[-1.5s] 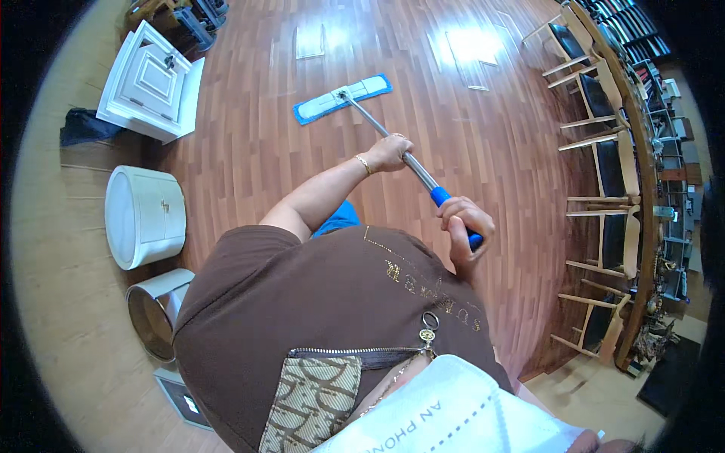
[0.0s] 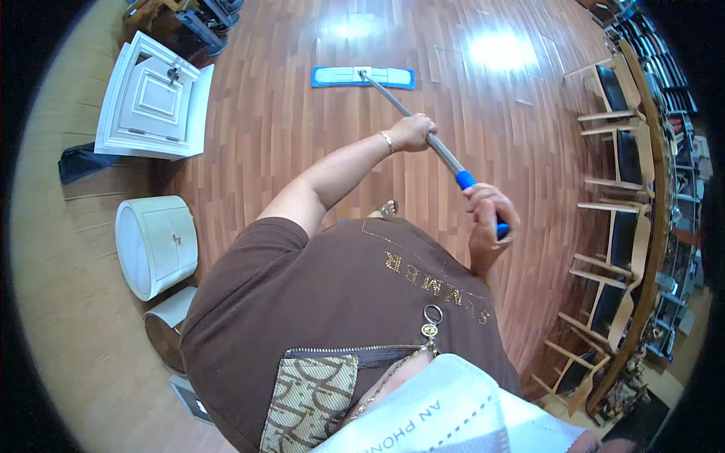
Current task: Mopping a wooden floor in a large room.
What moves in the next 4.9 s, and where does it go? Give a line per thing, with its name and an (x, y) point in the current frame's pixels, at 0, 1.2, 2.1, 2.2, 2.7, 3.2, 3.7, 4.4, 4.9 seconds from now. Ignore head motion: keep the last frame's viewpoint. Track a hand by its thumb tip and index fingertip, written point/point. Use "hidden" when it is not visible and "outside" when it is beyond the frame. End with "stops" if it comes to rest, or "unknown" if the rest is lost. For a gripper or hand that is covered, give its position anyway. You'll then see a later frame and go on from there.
blue flat mop with metal handle: (401, 108) (413, 59) (410, 39) (409, 37) (373, 5) outside outside outside outside
left hand: (432, 143)/(426, 139) (451, 106)/(436, 103) (453, 87)/(435, 86) (454, 83)/(437, 83) (402, 46)/(390, 43) (417, 44)/(407, 42) (437, 21)/(431, 23) outside outside
right hand: (483, 200)/(479, 210) (506, 129)/(505, 135) (504, 102)/(504, 102) (501, 91)/(502, 95) (408, 37)/(409, 38) outside outside outside outside

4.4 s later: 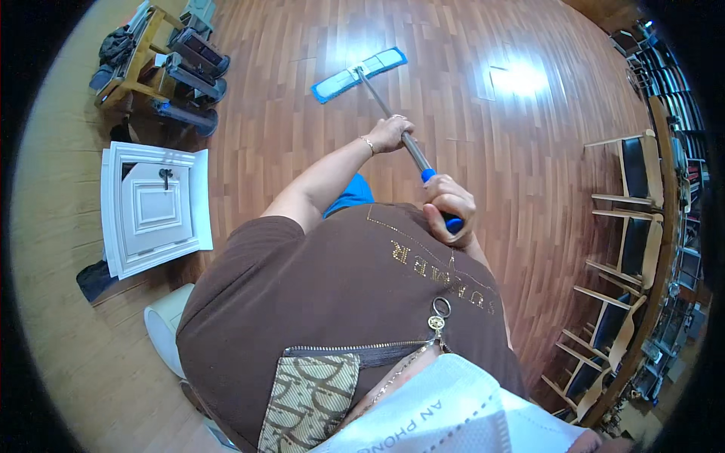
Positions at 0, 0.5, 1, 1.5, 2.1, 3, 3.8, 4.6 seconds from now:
blue flat mop with metal handle: (387, 113) (403, 81) (372, 18) (399, 10) outside outside outside outside
left hand: (420, 143)/(406, 138) (450, 130)/(438, 128) (407, 56)/(395, 55) (439, 64)/(440, 62) (417, 4)/(416, 1) outside outside outside
right hand: (425, 208)/(435, 212) (522, 176)/(510, 176) (407, 45)/(411, 47) outside/(496, 24) outside outside outside outside

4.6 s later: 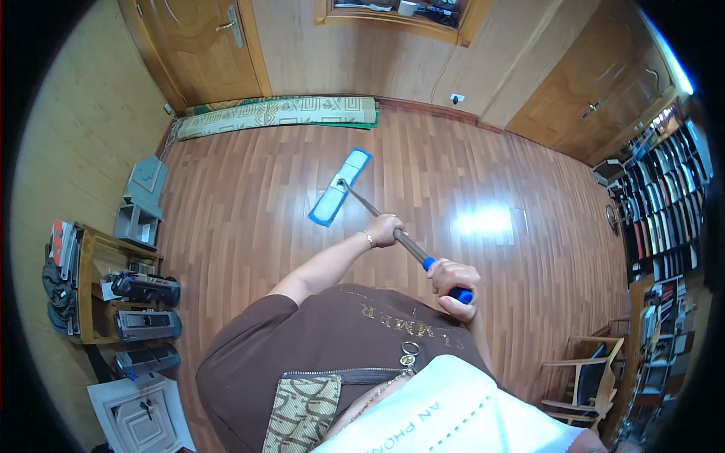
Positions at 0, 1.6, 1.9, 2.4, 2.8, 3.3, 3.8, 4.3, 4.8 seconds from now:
blue flat mop with metal handle: (376, 213) (334, 86) (326, 86) (322, 98) (308, 102) (297, 63) (268, 69) (235, 88) (219, 116)
left hand: (406, 235)/(398, 236) (353, 116)/(348, 120) (342, 108)/(341, 109) (327, 121)/(324, 124) (311, 133)/(310, 136) (314, 86)/(312, 87) (288, 82)/(287, 82) (250, 99)/(248, 101) (231, 128)/(231, 132)
right hand: (440, 302)/(443, 297) (419, 29)/(412, 32) (412, 11)/(399, 11) (386, 24)/(378, 29) (364, 30)/(361, 32) outside (326, 10)/(325, 13) outside/(276, 6) (242, 12)/(229, 20)

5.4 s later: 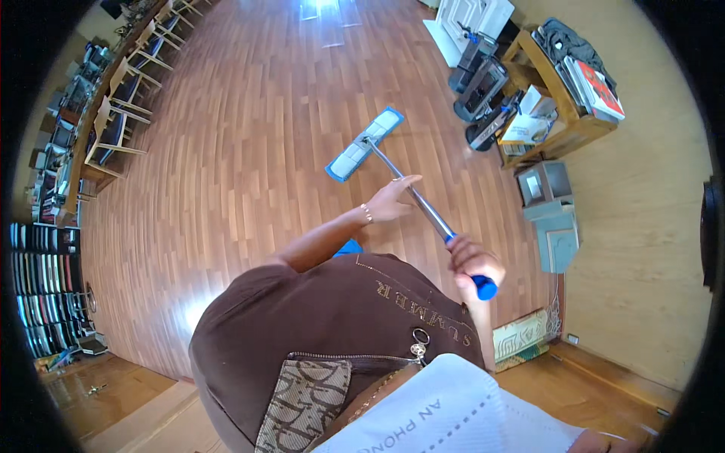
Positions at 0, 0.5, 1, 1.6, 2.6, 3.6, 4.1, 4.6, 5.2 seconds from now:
blue flat mop with metal handle: (406, 183) (368, 143) (352, 128) (354, 108) outside outside outside outside outside
left hand: (412, 211)/(419, 181) (396, 191)/(393, 162) (360, 154)/(358, 146) (377, 163)/(359, 157) outside outside outside outside outside
right hand: (448, 277)/(461, 274) (365, 174)/(359, 157) (336, 141)/(340, 130) (336, 137)/(339, 136) (315, 34)/(329, 34) outside outside outside outside

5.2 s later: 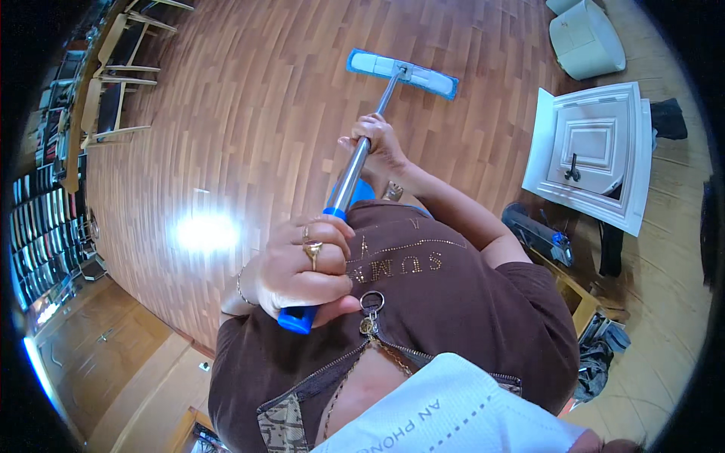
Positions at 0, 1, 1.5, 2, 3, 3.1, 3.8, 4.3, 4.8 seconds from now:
blue flat mop with metal handle: (372, 128) outside outside outside outside outside outside outside outside
left hand: (366, 315)/(345, 286) (355, 20)/(346, 15) outside outside outside outside outside outside unknown
right hand: (340, 144)/(360, 144) (361, 23)/(374, 17) (339, 6)/(354, 4) outside outside outside outside outside outside

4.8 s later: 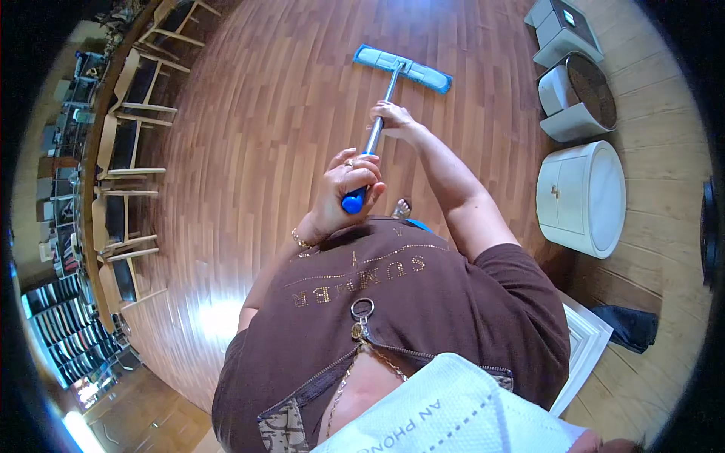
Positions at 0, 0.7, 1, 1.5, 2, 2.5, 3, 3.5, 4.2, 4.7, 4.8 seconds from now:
blue flat mop with metal handle: (384, 109) (364, 74) (357, 36) (360, 6) outside outside outside outside outside outside outside
left hand: (379, 189)/(373, 187) (346, 126)/(327, 125) (331, 53)/(316, 56) (341, 19)/(328, 14) outside outside outside outside outside outside outside
right hand: (366, 131)/(373, 124) (337, 106)/(353, 105) (338, 70)/(350, 68) (352, 39)/(363, 36) (340, 30)/(350, 30) (369, 4)/(378, 1) outside outside outside outside outside

